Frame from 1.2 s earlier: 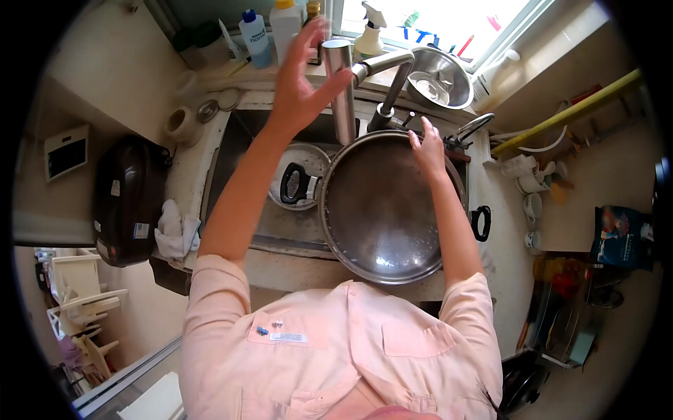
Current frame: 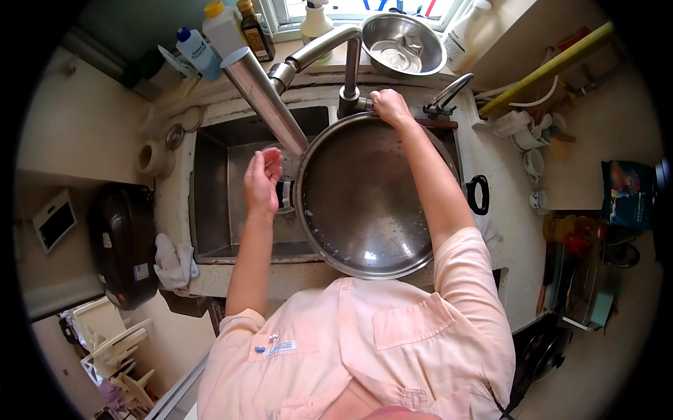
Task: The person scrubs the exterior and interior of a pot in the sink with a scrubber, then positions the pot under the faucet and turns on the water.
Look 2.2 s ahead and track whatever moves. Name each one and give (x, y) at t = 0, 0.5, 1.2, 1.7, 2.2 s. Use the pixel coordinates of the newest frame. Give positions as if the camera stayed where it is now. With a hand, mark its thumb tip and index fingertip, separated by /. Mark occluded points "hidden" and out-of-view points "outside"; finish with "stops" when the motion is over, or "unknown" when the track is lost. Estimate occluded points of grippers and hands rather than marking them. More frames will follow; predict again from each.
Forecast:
left hand: (255, 153)/(269, 148) (291, 160)/(294, 156) (306, 182)/(297, 165) stops

